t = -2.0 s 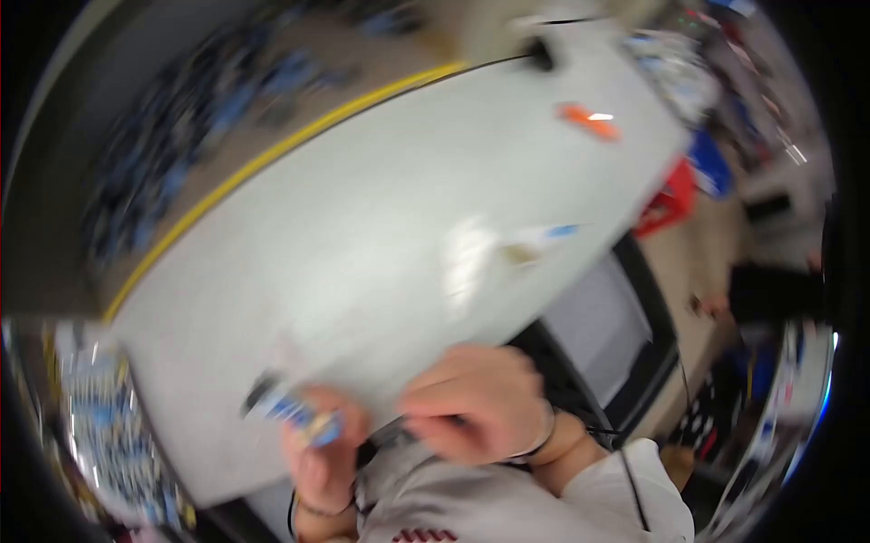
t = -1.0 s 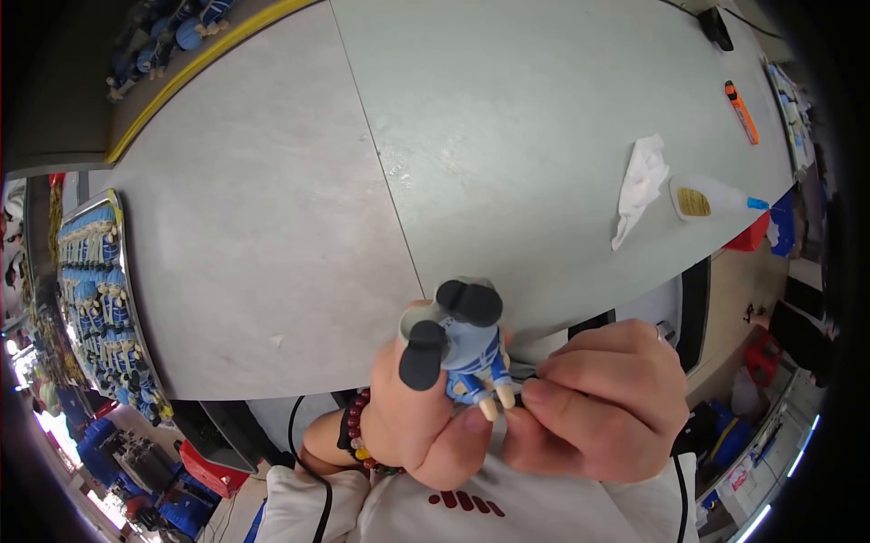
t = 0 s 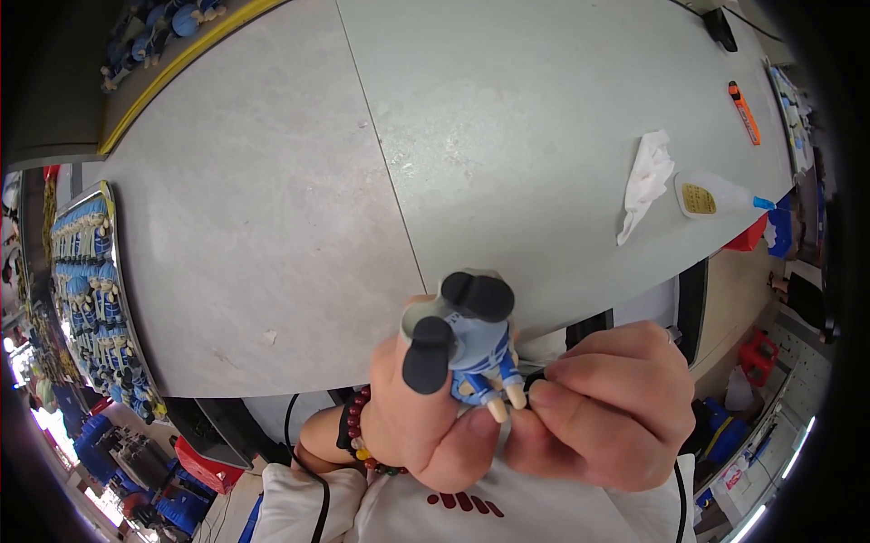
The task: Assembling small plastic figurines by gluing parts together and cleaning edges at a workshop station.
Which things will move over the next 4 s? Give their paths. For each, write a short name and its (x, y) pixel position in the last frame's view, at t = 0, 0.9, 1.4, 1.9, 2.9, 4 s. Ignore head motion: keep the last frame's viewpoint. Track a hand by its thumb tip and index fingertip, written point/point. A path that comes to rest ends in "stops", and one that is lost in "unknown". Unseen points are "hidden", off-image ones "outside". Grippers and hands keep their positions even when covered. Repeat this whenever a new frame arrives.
blue plastic figurine: (477, 350) (484, 349) (481, 350) (483, 352) (481, 349) (363, 349)
left hand: (501, 416)/(474, 319) (510, 421)/(479, 321) (494, 411)/(478, 318) (505, 416)/(469, 320) (501, 416)/(470, 323) (413, 428)/(422, 332)
right hand: (525, 399)/(550, 396) (524, 392)/(558, 394) (521, 399)/(551, 395) (523, 397)/(552, 397) (524, 398)/(549, 396) (481, 464)/(525, 453)

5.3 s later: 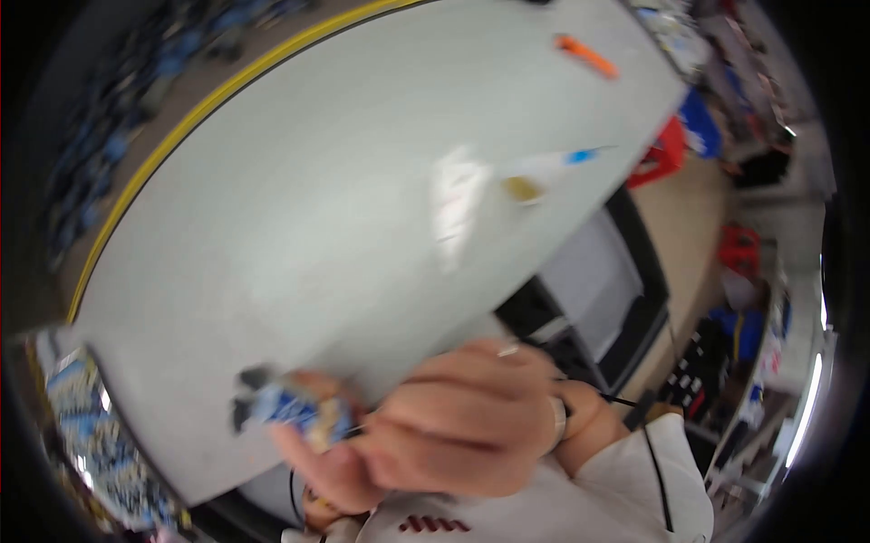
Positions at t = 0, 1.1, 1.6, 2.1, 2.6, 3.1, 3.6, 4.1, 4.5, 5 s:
blue plastic figurine: (290, 407) (337, 418) (335, 419) (343, 423) (348, 424) (334, 422) (335, 417) (337, 423) (304, 420) (290, 443)
black utility knife: hidden (386, 448) (393, 454) (400, 452) (400, 451) (397, 452) (388, 458) (393, 456) (505, 452) (587, 272)
left hand: (332, 447)/(286, 379) (367, 458)/(343, 396) (371, 462)/(339, 397) (389, 468)/(338, 401) (391, 466)/(345, 402) (381, 467)/(330, 396) (365, 463)/(347, 396) (371, 469)/(342, 403) (351, 473)/(322, 395) (355, 488)/(328, 420)
right hand: (375, 428)/(411, 433) (400, 447)/(396, 449) (409, 448)/(413, 449) (406, 451)/(420, 448) (403, 450)/(418, 450) (409, 449)/(411, 453) (402, 456)/(405, 457) (402, 455)/(404, 456) (451, 447)/(471, 410) (718, 243)/(689, 199)

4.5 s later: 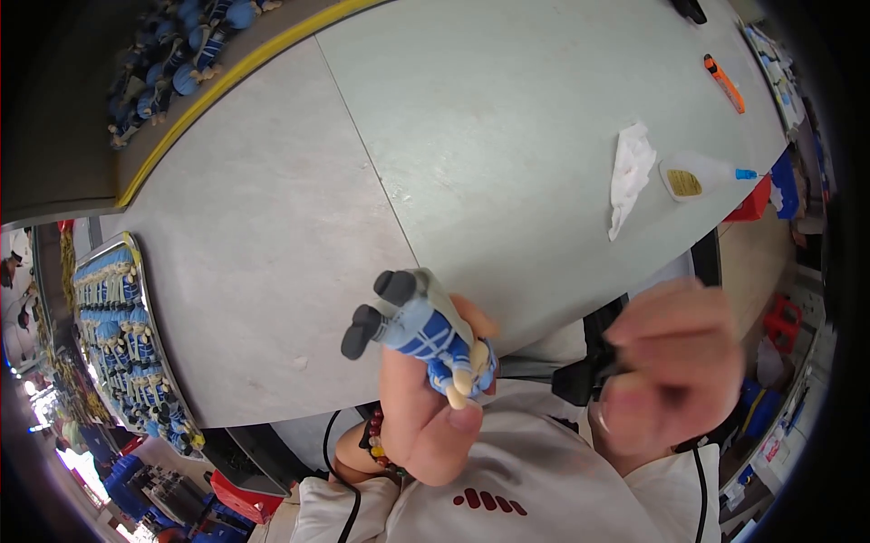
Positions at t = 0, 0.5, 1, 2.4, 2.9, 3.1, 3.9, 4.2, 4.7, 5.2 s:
blue plastic figurine: (430, 337) (417, 359) (395, 438) (417, 468) (423, 463) (423, 461) (418, 459) (416, 458) (422, 471) (417, 480)
black utility knife: (666, 394) (724, 261) hidden (548, 452) (555, 447) (557, 446) (554, 448) stops
left hand: (466, 408)/(460, 312) (479, 425)/(479, 338) (486, 461)/(443, 388) (490, 488)/(479, 432) (502, 487)/(482, 428) (506, 487)/(481, 427) (508, 489)/(480, 421) (508, 487)/(480, 418) (492, 481)/(482, 440) (453, 477)/(458, 450)
right hand: (614, 385)/(644, 348) (810, 273)/(802, 228) (634, 371)/(650, 304) (531, 453)/(572, 422) (537, 458)/(576, 421) (536, 454)/(575, 418) (536, 460)/(574, 422) (533, 460)/(570, 422) (542, 464)/(573, 425) (536, 471)/(570, 427)

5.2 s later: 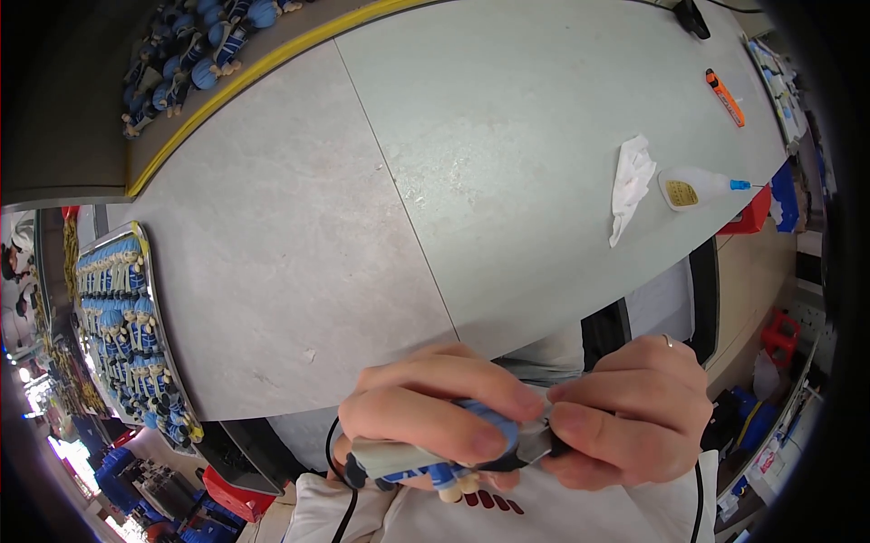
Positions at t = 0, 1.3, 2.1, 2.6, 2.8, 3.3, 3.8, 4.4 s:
blue plastic figurine: (427, 466) (425, 467) (421, 453) (420, 449) (423, 446) (421, 446) (428, 443) (428, 449)
left hand: (461, 464)/(467, 437) (506, 472)/(457, 448) (477, 485)/(472, 435) (489, 475)/(472, 420) (496, 470)/(479, 409) (469, 471)/(475, 415) (503, 467)/(492, 404) (501, 471)/(496, 406)

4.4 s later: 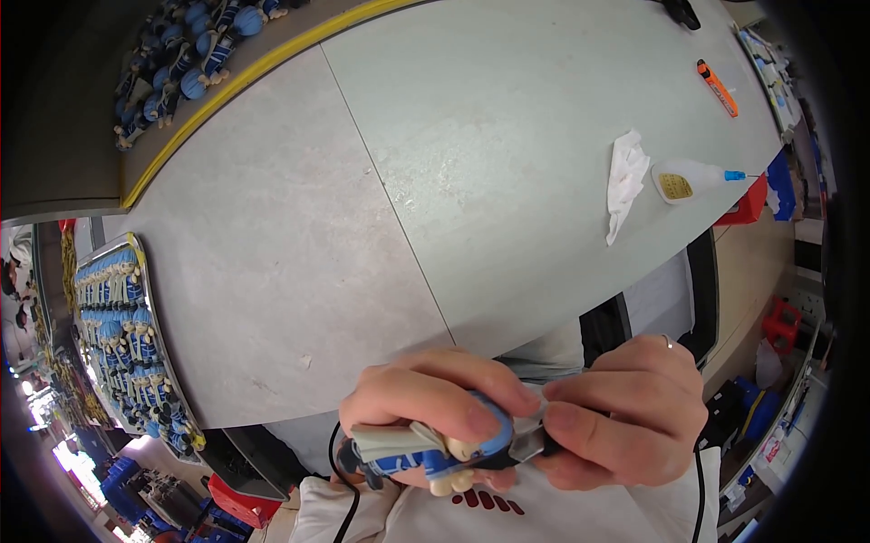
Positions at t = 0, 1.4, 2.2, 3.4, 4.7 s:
blue plastic figurine: (421, 452) (421, 442) (417, 443) hidden (307, 388)
black utility knife: (546, 440) (545, 439) (545, 441) (556, 148) (551, 120)
left hand: (497, 473)/(489, 409) (502, 474)/(482, 405) (500, 485)/(475, 400) (368, 350)/(339, 348) (295, 383)/(296, 383)
right hand: (531, 455)/(564, 414) (531, 459)/(561, 416) (529, 464)/(563, 413) (600, 208)/(599, 131) unknown

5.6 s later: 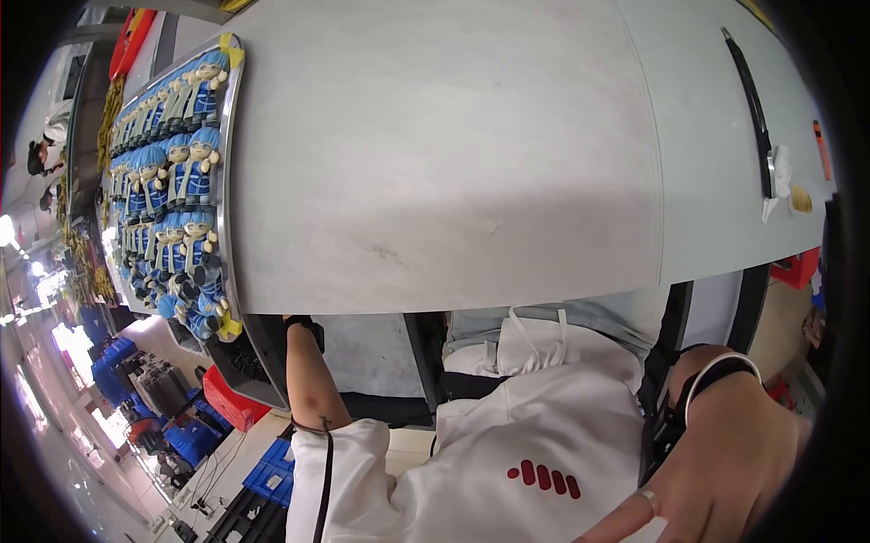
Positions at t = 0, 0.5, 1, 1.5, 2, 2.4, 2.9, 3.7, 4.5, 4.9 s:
blue plastic figurine: hidden hidden hidden hidden hidden hidden hidden hidden (736, 322) (691, 271)
left hand: (284, 283)/(282, 285) (292, 296)/(289, 298) (292, 305)/(288, 307) (294, 290)/(288, 286) (429, 427)/(444, 392) outside unknown

